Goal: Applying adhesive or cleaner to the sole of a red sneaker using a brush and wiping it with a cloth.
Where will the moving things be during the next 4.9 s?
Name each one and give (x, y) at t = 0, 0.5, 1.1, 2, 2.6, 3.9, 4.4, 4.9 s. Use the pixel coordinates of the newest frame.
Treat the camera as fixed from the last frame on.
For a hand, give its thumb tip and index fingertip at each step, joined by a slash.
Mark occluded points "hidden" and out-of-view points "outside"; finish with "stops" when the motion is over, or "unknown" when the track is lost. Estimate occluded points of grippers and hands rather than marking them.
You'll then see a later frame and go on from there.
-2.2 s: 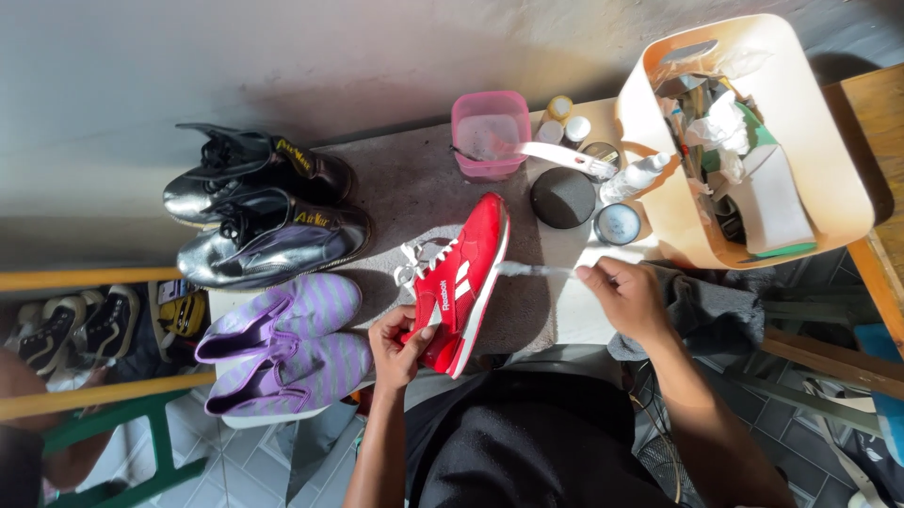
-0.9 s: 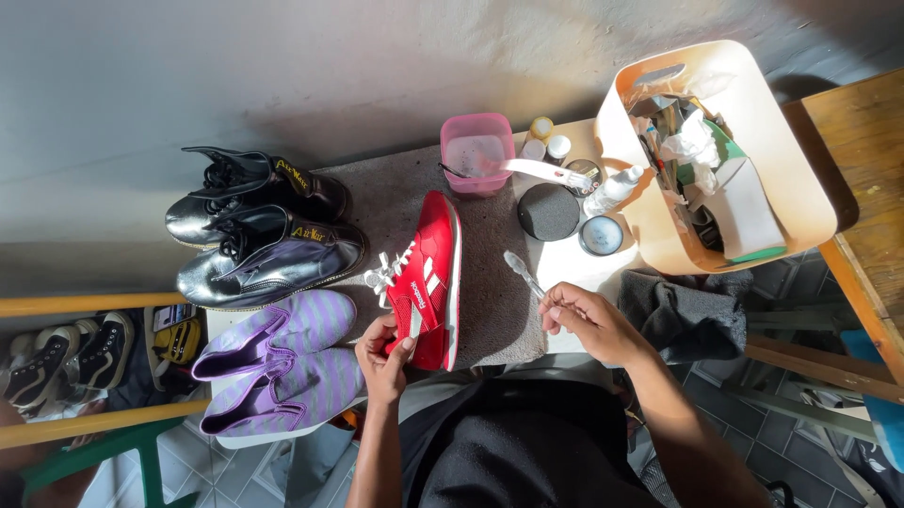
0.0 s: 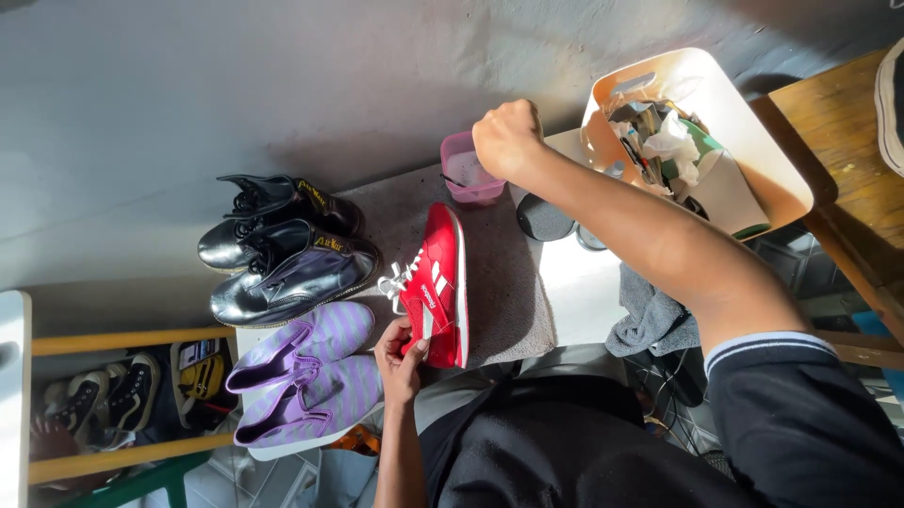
clear-handled toothbrush: (516, 171) (504, 157) (510, 151) (512, 150) (499, 302) (510, 285) (508, 254) (509, 256)
right hand: (497, 145)/(502, 152) (519, 145)/(560, 156) (533, 142)/(574, 142) (552, 149)/(574, 177) (515, 297)/(510, 301) (525, 281)/(518, 284) (526, 255)/(521, 258) (529, 258)/(522, 264)

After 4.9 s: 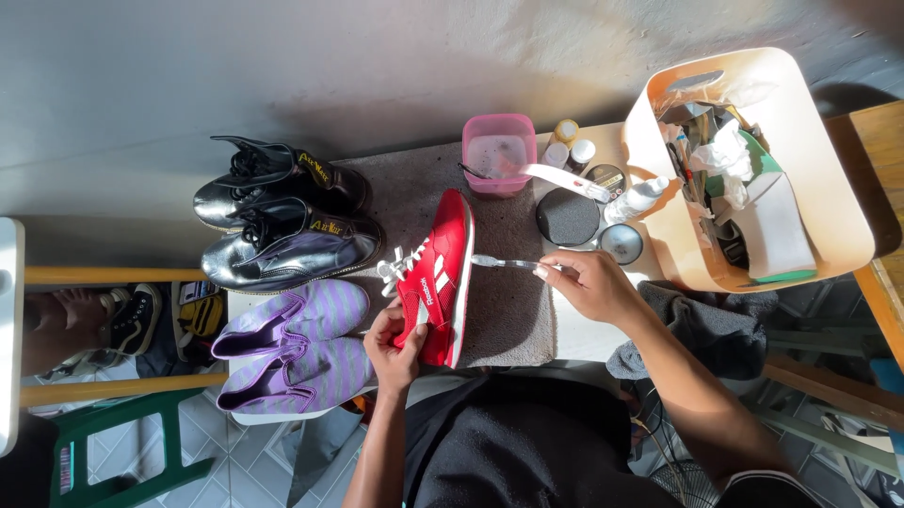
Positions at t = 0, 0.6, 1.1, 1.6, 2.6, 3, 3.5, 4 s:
clear-handled toothbrush: (521, 264) (539, 279) (544, 274) stops
small white spray bottle: (634, 200) (634, 200) (635, 201) (868, 346) (526, 262) (521, 262) (522, 262) (656, 206)
left hand: (427, 322)/(416, 323) (397, 327)/(388, 313) (401, 333)/(390, 312) (402, 346)/(395, 312) (400, 345)/(395, 309) (402, 346)/(398, 309) (402, 346)/(398, 309) (405, 332)/(399, 310)
right hand: (543, 268)/(534, 272) (555, 311)/(564, 276) (623, 205)/(681, 168) (746, 308)/(834, 264) (535, 272)/(505, 241) (529, 267)/(506, 249) (532, 270)/(509, 250) (651, 210)/(671, 164)

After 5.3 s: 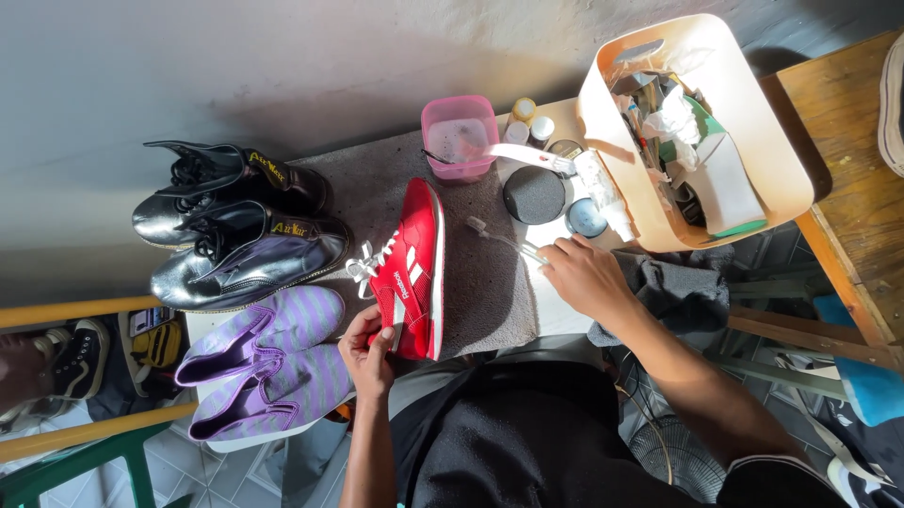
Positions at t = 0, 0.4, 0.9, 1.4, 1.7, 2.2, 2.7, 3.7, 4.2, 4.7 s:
red Reebok sneaker: (412, 270) (415, 271) (414, 274) (412, 274) (408, 275) (411, 269) (413, 270) (413, 273) (415, 283) (429, 300)
clear-handled toothbrush: (516, 246) (558, 173) (492, 106) (527, 115) (540, 190) (479, 296) (483, 291) (488, 238) (488, 259) (514, 249)
left hand: (394, 327)/(391, 305) (391, 329)/(391, 306) (392, 328)/(392, 304) (395, 327)/(393, 307) (398, 312)/(399, 320) (401, 306)/(402, 313) (405, 304)/(403, 317) (406, 307)/(404, 324) (403, 315)/(397, 335) (407, 335)/(399, 353)
right hand: (544, 268)/(543, 253) (634, 182)/(628, 171) (524, 100)/(523, 95) (563, 107)/(578, 110) (592, 207)/(606, 230) (507, 286)/(527, 303) (508, 281)/(534, 299) (522, 238)/(547, 256) (516, 249)/(544, 263) (543, 242)/(568, 263)

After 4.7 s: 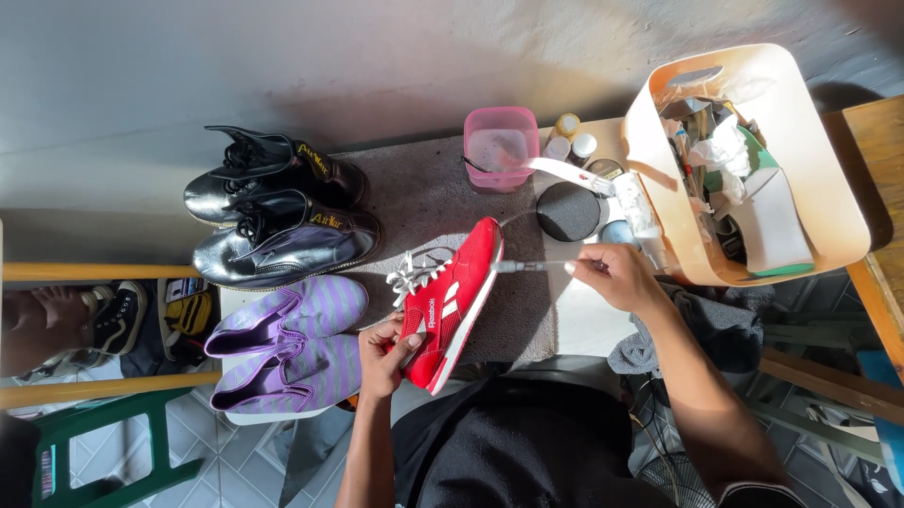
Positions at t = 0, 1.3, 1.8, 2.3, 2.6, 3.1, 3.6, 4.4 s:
red Reebok sneaker: (451, 305) (450, 306) (451, 306) (451, 299) (449, 274) stops
clear-handled toothbrush: (541, 265) (542, 256) (547, 249) (518, 301) (515, 304) (498, 351) (501, 357) (516, 307)
left hand: (425, 337)/(415, 353) (420, 336)/(410, 348) (417, 335)/(409, 347) (419, 328)/(414, 341) (426, 310)/(420, 324) (427, 307)/(420, 324) (433, 309)/(422, 328) (432, 310)/(421, 332)
right hand: (571, 261)/(594, 284) (572, 255)/(591, 279) (573, 249)/(593, 277) (547, 299)/(568, 325) (540, 305)/(561, 328) (524, 346)/(551, 365) (527, 355)/(555, 370) (545, 308)/(569, 335)

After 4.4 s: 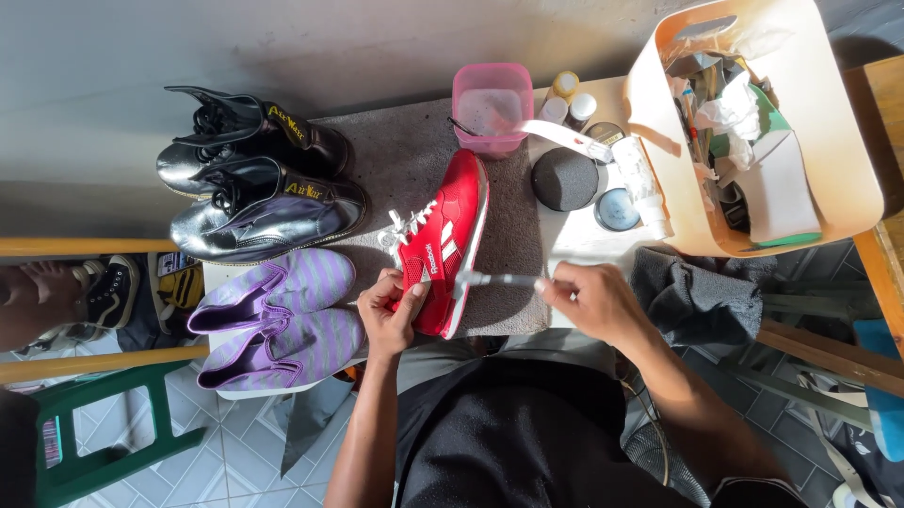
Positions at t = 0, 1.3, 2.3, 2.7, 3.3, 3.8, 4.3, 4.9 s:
red Reebok sneaker: (446, 246) (439, 246) (440, 245) (439, 251) (445, 260) (454, 281) (471, 293) (474, 301)
clear-handled toothbrush: (510, 279) (511, 254) (514, 255) (507, 260) (504, 286) (513, 335) (535, 353) (553, 340)
left hand: (423, 284)/(412, 306) (417, 280)/(405, 304) (428, 302)/(413, 299) (434, 297)/(416, 296) (439, 300)/(423, 300) (467, 290)/(449, 289) (485, 291)/(473, 287) (487, 302)/(481, 296)
right hand: (540, 281)/(564, 307) (536, 267)/(556, 284) (531, 265)/(546, 276) (531, 273)/(546, 284) (522, 295)/(541, 300) (542, 351)/(566, 340) (563, 357)/(601, 353) (582, 334)/(620, 335)

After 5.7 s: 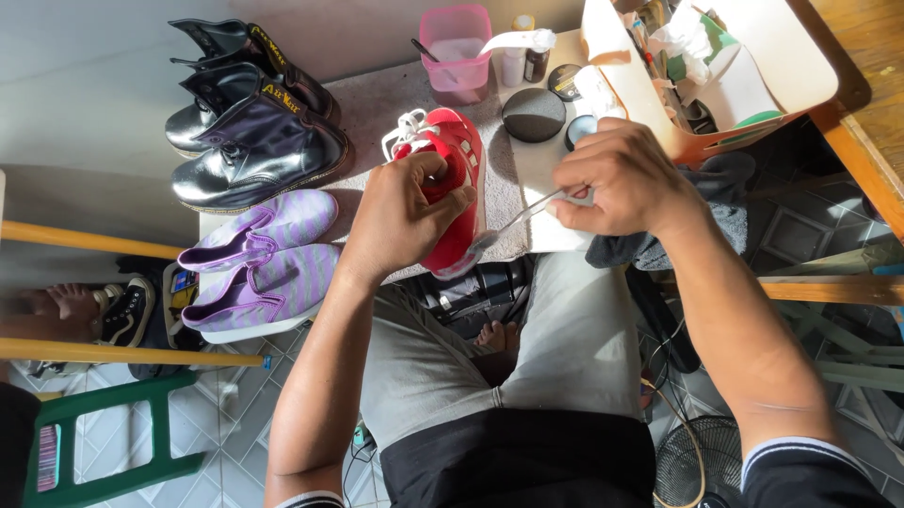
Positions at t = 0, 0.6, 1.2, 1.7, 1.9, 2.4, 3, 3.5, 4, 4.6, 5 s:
red Reebok sneaker: (445, 189) (456, 200) (447, 202) (441, 208) (426, 214) (392, 194) (391, 127) (407, 173) (436, 198) (432, 195) (432, 204)
clear-handled toothbrush: (525, 214) (526, 225) (504, 261) (501, 270) (559, 164) (535, 83) outside (559, 111) (523, 185) (524, 164) (504, 184)
left hand: (456, 191)/(451, 195) (458, 221)/(439, 221) (415, 259)/(397, 259) (412, 271)/(391, 270) (396, 273)/(378, 277) (411, 249)/(369, 204) (408, 138)/(397, 127) (443, 107)/(423, 131) (471, 136)/(456, 156) (473, 146)/(464, 144) (460, 156)/(452, 154)
right hand: (549, 197)/(591, 195) (548, 208)/(581, 210) (529, 253)/(562, 259) (525, 270)/(556, 283) (584, 178)/(603, 207) (500, 38)/(491, 38) outside (588, 123)/(569, 118) (543, 197)/(533, 184) (546, 172)/(533, 165) (525, 187)/(513, 181)

